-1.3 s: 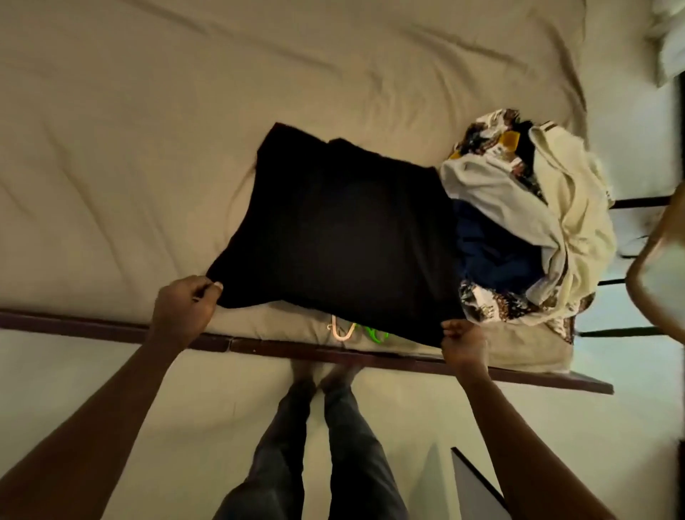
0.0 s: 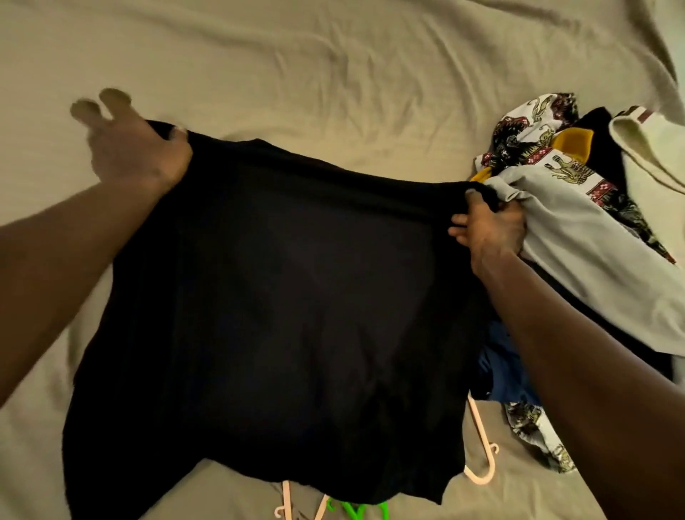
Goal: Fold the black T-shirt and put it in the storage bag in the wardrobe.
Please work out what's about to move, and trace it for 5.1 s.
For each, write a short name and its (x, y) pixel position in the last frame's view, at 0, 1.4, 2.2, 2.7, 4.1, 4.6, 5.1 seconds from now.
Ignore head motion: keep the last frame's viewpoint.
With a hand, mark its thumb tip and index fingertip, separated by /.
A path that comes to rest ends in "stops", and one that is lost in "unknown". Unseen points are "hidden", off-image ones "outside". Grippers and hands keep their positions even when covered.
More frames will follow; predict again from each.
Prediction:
black T-shirt with white lettering: (289, 311) (295, 317) (298, 351) (306, 348) (293, 356) (296, 347) (293, 313)
left hand: (177, 130)/(125, 103) (252, 163)/(263, 142) (308, 219)/(302, 202) (338, 225)/(320, 201) (182, 452)/(245, 406) (190, 394)/(223, 377) (242, 312)/(232, 292)
right hand: (474, 192)/(477, 197) (485, 198)/(495, 203) (475, 264)/(493, 243) (460, 268)/(478, 242) (461, 499)/(462, 503) (506, 445)/(492, 433) (433, 356)/(469, 329)

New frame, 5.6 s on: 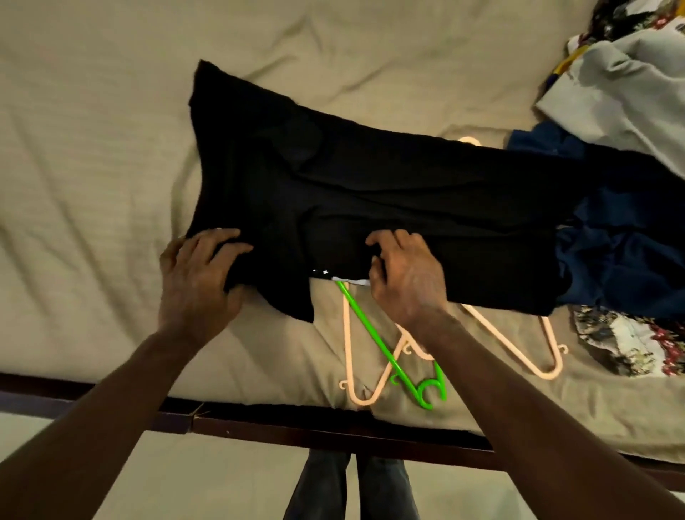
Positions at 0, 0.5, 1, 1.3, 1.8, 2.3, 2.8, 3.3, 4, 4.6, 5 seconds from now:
black T-shirt with white lettering: (359, 209) (350, 195) (352, 194) (352, 190) (347, 191) (361, 197) (352, 216) (385, 196) (383, 204) (377, 212) (356, 211)
left hand: (239, 287)/(244, 247) (159, 200)/(173, 208) (160, 218)/(157, 220) (178, 235)/(168, 214) (209, 217)/(224, 217) (193, 183)/(199, 208) (277, 212)/(256, 210) (216, 84)/(212, 110) (227, 106)/(206, 73) (206, 97)/(188, 95) (199, 114)/(173, 91)
right hand: (373, 259)/(369, 236) (339, 226)/(342, 202) (278, 154)/(285, 155) (275, 166)/(287, 161) (266, 227)/(246, 212) (292, 251)/(287, 233) (286, 163)/(299, 127) (302, 172)/(297, 141) (286, 152)/(272, 135) (289, 133)/(314, 108) (301, 138)/(314, 87)

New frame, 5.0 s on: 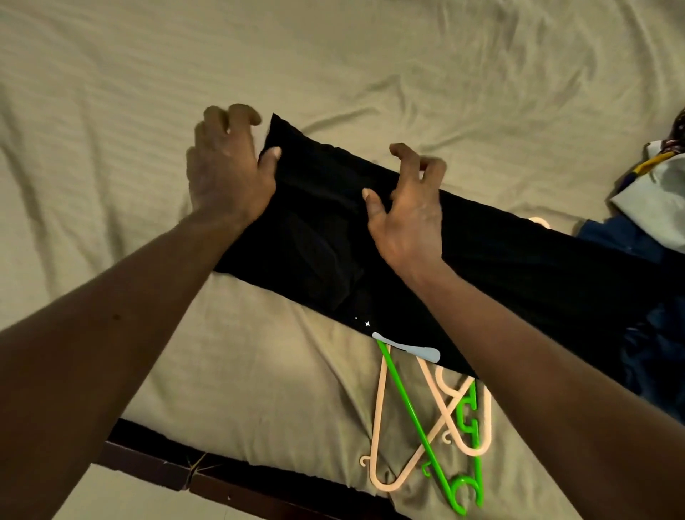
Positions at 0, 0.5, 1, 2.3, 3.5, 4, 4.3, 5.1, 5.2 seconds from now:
black T-shirt with white lettering: (412, 273) (413, 267) (421, 267) (442, 273) (424, 266) (413, 264) (411, 264) (409, 270) (413, 272)
left hand: (272, 151)/(252, 125) (373, 241)/(369, 206) (428, 262)/(430, 246) (439, 286)/(419, 274) (504, 300)/(498, 287) (514, 314)/(509, 291) (523, 306)/(510, 288) (569, 293)/(520, 286) (570, 301)/(512, 279)
right hand: (370, 191)/(394, 145) (433, 292)/(438, 262) (610, 351)/(608, 336) (611, 347)/(626, 348) (571, 371)/(584, 360) (589, 335)/(619, 336) (592, 366)/(646, 389) (467, 371)/(471, 337) (511, 363)/(519, 337)

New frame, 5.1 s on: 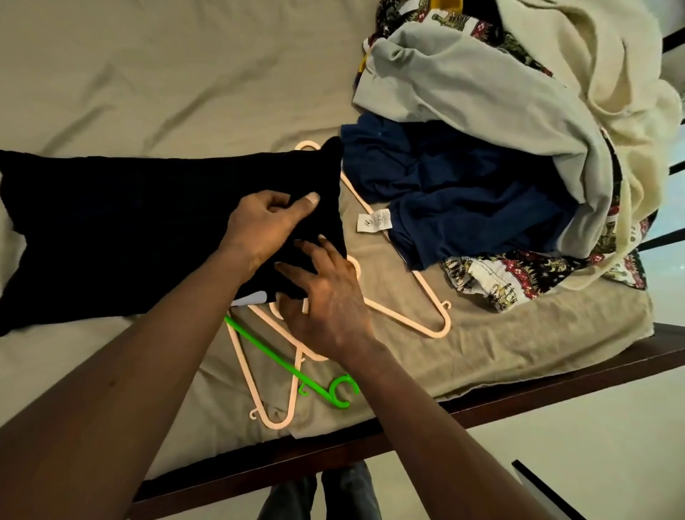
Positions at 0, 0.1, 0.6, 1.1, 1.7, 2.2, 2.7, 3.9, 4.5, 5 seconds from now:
black T-shirt with white lettering: (177, 234) (177, 234) (172, 232) (170, 232) (168, 226) (169, 230) (119, 228) (162, 217) (181, 229) (175, 228)
left hand: (316, 190)/(303, 203) (326, 196)/(300, 201) (307, 212)/(292, 230) (295, 266)/(271, 230) (314, 249)/(324, 209) (284, 252)/(269, 213) (178, 213)/(183, 208) (172, 179)/(224, 198) (125, 229)/(115, 224) (206, 289)/(221, 291)
right hand: (284, 294)/(280, 265) (300, 268)/(304, 245) (312, 145)/(313, 143) (270, 136)/(283, 160) (333, 207)/(334, 186) (301, 226)/(311, 206) (188, 266)/(190, 250) (186, 206)/(193, 193) (195, 219)/(225, 215) (210, 178)/(218, 200)

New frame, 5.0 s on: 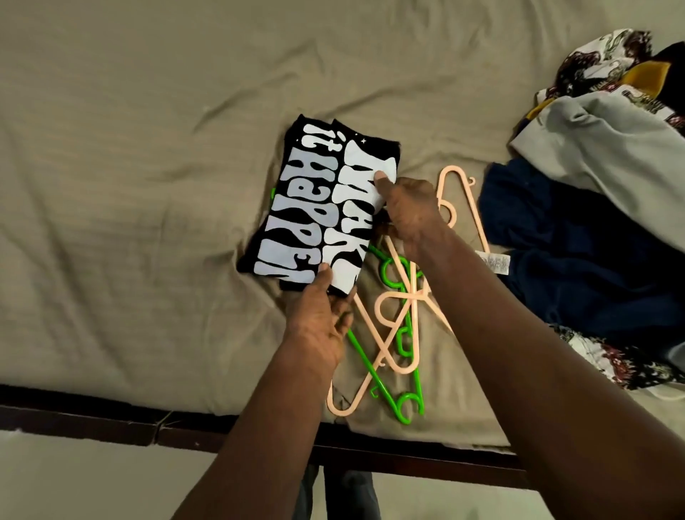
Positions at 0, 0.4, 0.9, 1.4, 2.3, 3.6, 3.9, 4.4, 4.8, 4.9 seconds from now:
left hand: (330, 269)/(338, 275) (317, 260)/(320, 262) (625, 402)/outside unknown
right hand: (373, 173)/(371, 195) (382, 192)/(381, 193) unknown

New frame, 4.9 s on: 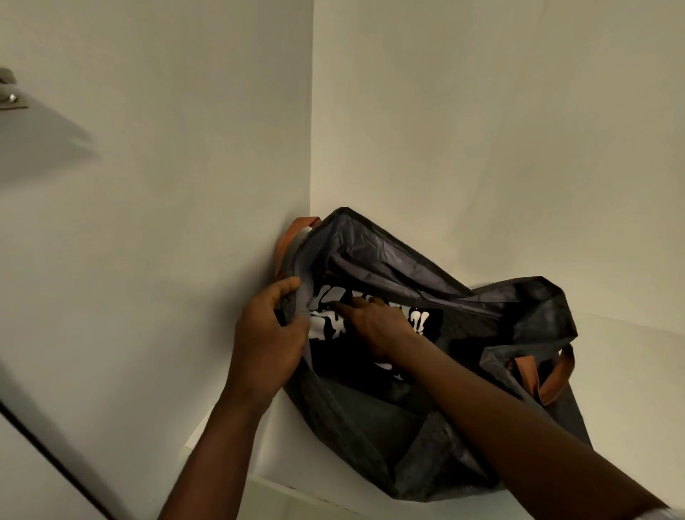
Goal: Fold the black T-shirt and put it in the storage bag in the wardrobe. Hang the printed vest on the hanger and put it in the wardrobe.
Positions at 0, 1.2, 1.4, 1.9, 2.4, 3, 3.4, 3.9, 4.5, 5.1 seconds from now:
black T-shirt with white lettering: (364, 332) (372, 321) (372, 321) hidden hidden hidden hidden hidden hidden hidden
dark grey storage bag with brown handles: (428, 365) (388, 346) (388, 346) hidden hidden hidden hidden hidden hidden hidden
left hand: (301, 312)/(296, 276) (557, 445)/(548, 393) outside unknown
right hand: (350, 334)/(332, 299) (597, 477)/(620, 383) outside unknown

